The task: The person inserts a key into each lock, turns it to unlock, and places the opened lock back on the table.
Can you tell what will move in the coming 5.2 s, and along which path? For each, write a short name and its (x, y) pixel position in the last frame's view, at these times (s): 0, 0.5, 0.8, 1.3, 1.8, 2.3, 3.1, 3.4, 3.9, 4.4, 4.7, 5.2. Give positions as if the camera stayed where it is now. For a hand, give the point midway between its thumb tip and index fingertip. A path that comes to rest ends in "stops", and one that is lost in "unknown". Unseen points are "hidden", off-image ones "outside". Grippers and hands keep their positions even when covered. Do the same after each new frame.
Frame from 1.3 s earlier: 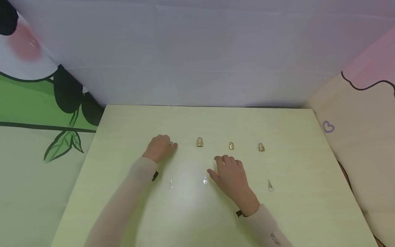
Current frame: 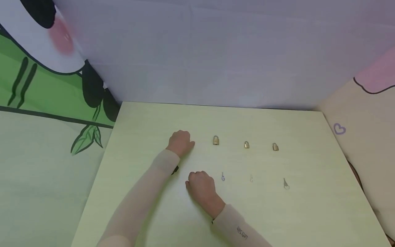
small silver key: (190, 180) (189, 178) (189, 178) (187, 180) (189, 178) (192, 169) (190, 156) stops
right hand: (185, 183) (187, 182) (188, 182) (186, 184) (184, 183) (187, 173) (186, 161) (185, 159) (185, 159) (186, 159) (186, 158) (184, 156)

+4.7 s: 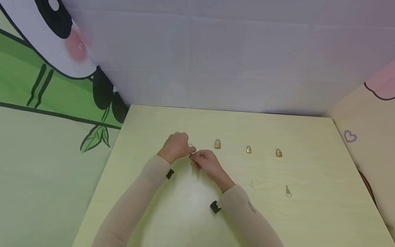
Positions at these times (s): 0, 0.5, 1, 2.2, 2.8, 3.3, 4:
left hand: (182, 148) (182, 148) (182, 148) (182, 148) (184, 150) (185, 152) (183, 156)
right hand: (186, 159) (184, 157) (184, 156) (185, 155) (188, 158) (207, 164) (217, 168)

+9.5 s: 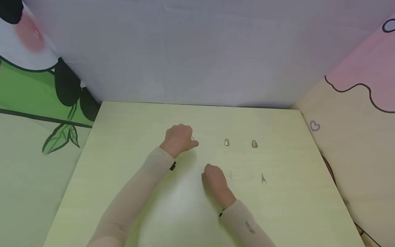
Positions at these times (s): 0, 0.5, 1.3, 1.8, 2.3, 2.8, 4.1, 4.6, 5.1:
small silver key: hidden hidden (201, 173) (201, 172) (198, 166) (196, 161) (194, 154) stops
right hand: (200, 174) (200, 173) (200, 178) (197, 176) (192, 171) (190, 163) (188, 157) (188, 155) (188, 152)

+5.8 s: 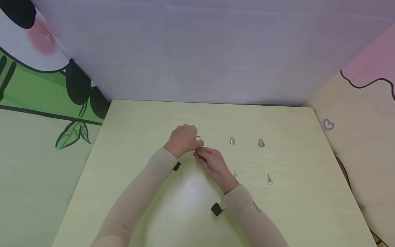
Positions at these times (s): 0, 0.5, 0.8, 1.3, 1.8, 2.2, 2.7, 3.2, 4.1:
left hand: (189, 142) (192, 143) (192, 144) (195, 146) (194, 148) (194, 148) (195, 150) (195, 149) (207, 145)
right hand: (190, 149) (192, 151) (194, 154) (206, 164) (208, 166) (208, 168) (208, 169) (210, 169) (227, 174)

